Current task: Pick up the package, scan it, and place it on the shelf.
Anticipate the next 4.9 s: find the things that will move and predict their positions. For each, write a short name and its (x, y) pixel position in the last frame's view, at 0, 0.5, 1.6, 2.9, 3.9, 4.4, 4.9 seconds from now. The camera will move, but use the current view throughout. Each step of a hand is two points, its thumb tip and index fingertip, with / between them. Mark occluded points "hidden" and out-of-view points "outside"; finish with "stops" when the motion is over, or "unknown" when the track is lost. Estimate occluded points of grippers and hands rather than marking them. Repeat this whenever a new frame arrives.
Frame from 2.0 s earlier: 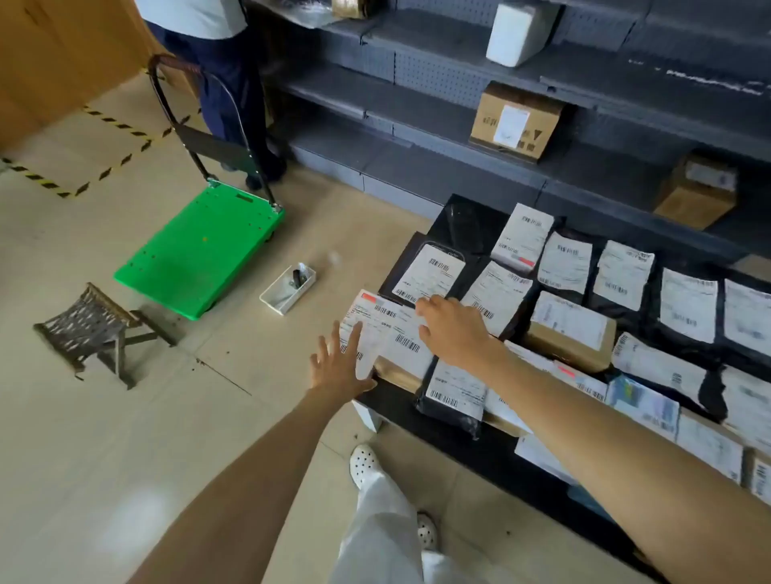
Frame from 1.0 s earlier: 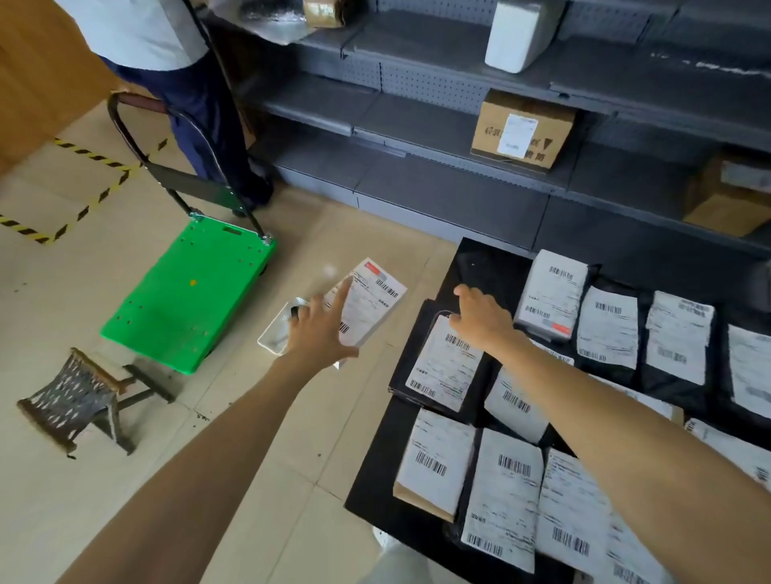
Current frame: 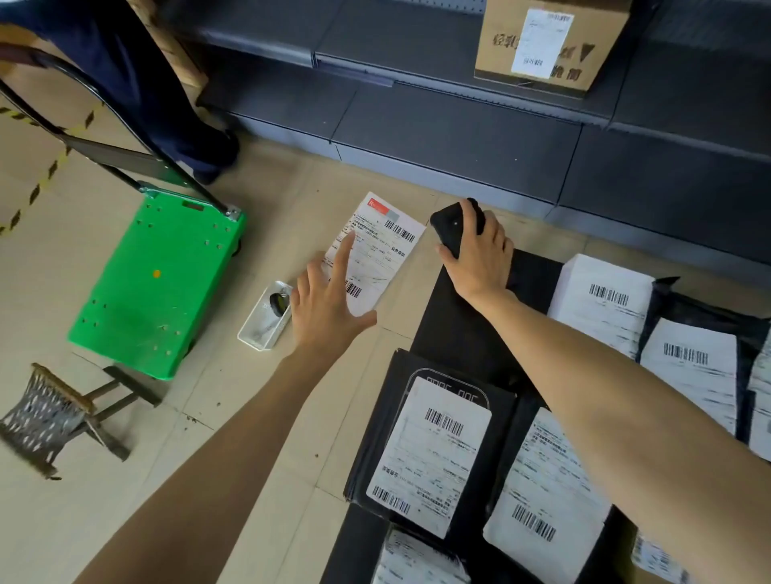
white box with red-marked label: (371, 253) (352, 282) hidden hidden hidden hidden hidden
black handheld scanner: (463, 231) (492, 263) (607, 574) hidden hidden hidden hidden
left hand: (380, 310)/(344, 235) (367, 323)/(325, 223) (385, 490)/(401, 390) unknown
right hand: (440, 245)/(468, 204) (474, 261)/(509, 219) outside/(631, 516) unknown

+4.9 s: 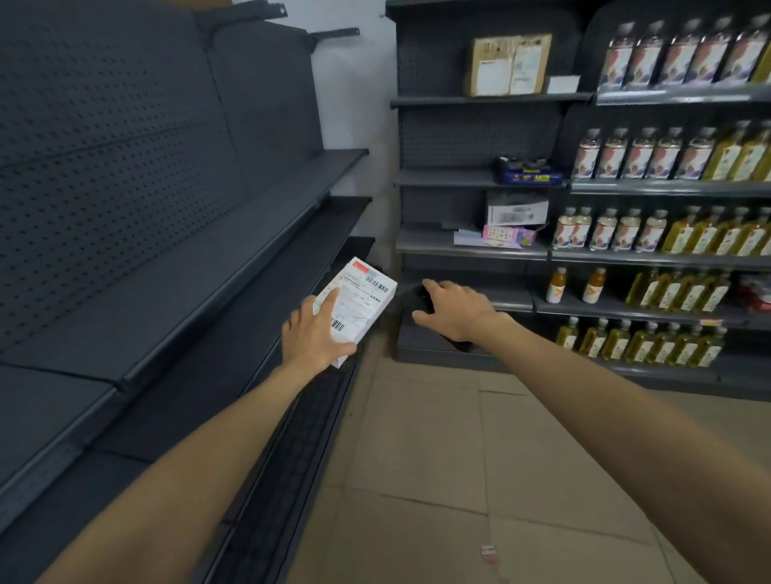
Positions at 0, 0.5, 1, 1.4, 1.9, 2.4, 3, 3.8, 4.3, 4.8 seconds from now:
white box with red-marked label: (353, 303) (333, 205) (327, 168) (318, 157) (311, 158) (320, 150) (344, 146) hidden hidden hidden
black handheld scanner: (438, 312) (383, 215) (369, 181) (351, 164) (339, 162) (344, 154) (327, 188) (367, 357) outside hidden
left hand: (354, 345)/(333, 286) (337, 237)/(320, 200) (332, 190)/(316, 167) (322, 178)/(305, 166) (316, 165)/(299, 168) (322, 168)/(307, 163) (313, 207)/(297, 201) (432, 413)/(408, 429) outside unknown
right hand: (412, 311)/(426, 283) (371, 216)/(379, 202) (360, 181)/(367, 175) (345, 164)/(347, 158) (334, 162)/(336, 158) (339, 155)/(341, 151) (328, 189)/(315, 181) (388, 358)/(347, 366) outside unknown

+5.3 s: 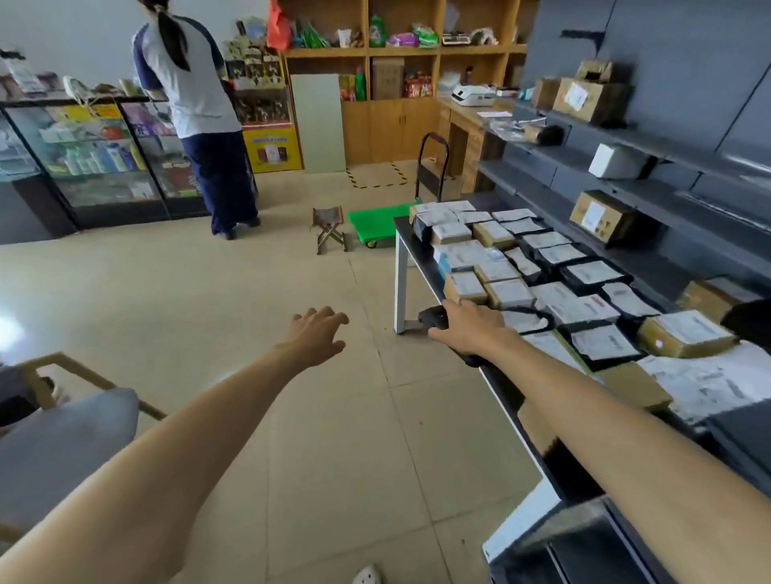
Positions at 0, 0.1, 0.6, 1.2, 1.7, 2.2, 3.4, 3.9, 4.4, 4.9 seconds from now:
black handheld scanner: (445, 326) (434, 277) (442, 226) (452, 196) (456, 205) (464, 206) (504, 133) (486, 130) (484, 146) (470, 220)
small brown cardboard box with white label: (425, 211) (425, 211) (425, 211) (425, 211) (425, 211) (431, 212) (502, 134) (497, 132) (490, 147) (488, 201)
left hand: (344, 341)/(346, 317) (346, 298)/(350, 277) (379, 236)/(382, 226) (408, 188)/(409, 187) (422, 206)/(427, 203) (425, 220)/(434, 202) (488, 147)/(503, 120) (481, 146)/(500, 119) (474, 157)/(495, 133) (470, 207)/(499, 190)
right hand: (428, 329)/(445, 311) (422, 280)/(439, 267) (433, 226)/(446, 222) (443, 193)/(456, 193) (449, 202)/(460, 204) (457, 202)/(469, 205) (497, 135)/(515, 125) (482, 132)/(498, 120) (477, 148)/(495, 141) (464, 215)/(489, 216)

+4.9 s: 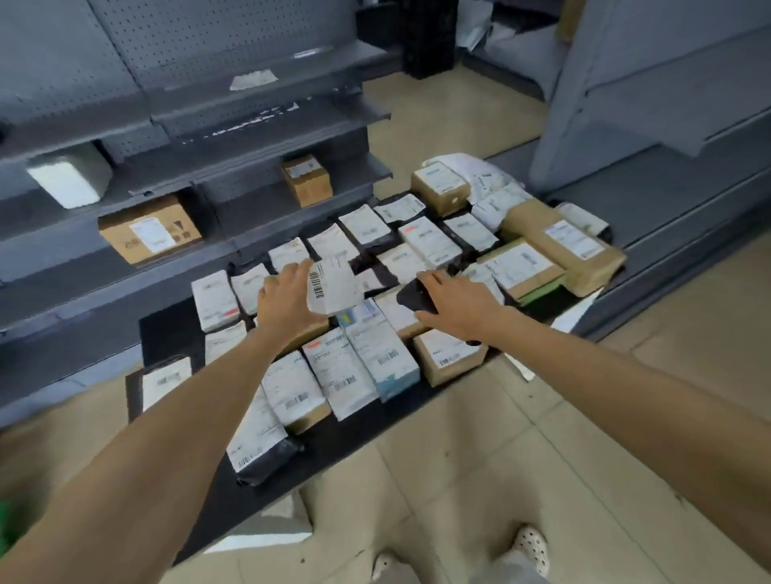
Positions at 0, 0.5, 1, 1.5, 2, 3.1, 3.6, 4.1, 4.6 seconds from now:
black handheld scanner: (425, 301) outside outside outside outside outside outside outside outside
small brown cardboard box with white label: (329, 287) (702, 281) outside outside outside outside outside outside outside
left hand: (332, 320)/(311, 264) (667, 319)/(649, 260) outside outside outside outside outside outside outside
right hand: (416, 310)/(420, 271) outside outside outside outside outside outside outside outside

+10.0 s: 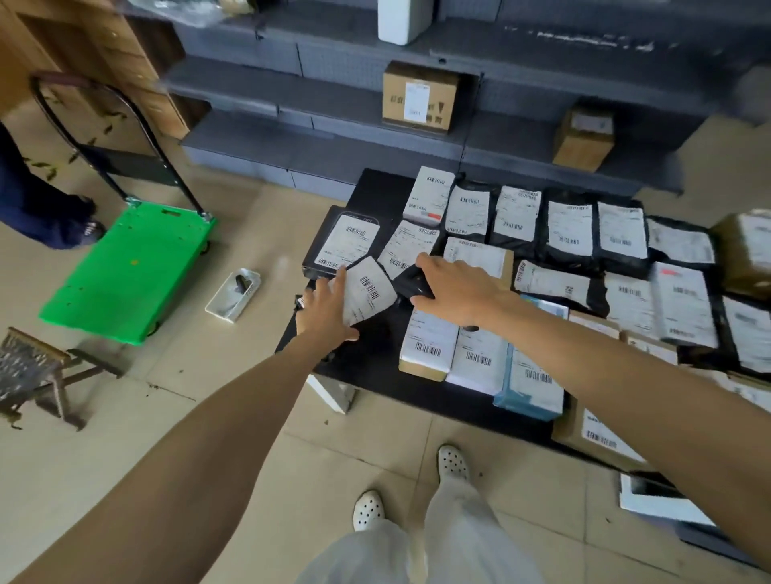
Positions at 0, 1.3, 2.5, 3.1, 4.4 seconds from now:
black handheld scanner: (422, 287) (417, 207) outside hidden hidden
black plastic-wrapped package with white label: (358, 294) (343, 148) outside hidden hidden
left hand: (357, 338)/(338, 268) (321, 203)/(329, 99) outside unknown
right hand: (415, 297)/(424, 270) (412, 223)/(423, 188) outside unknown

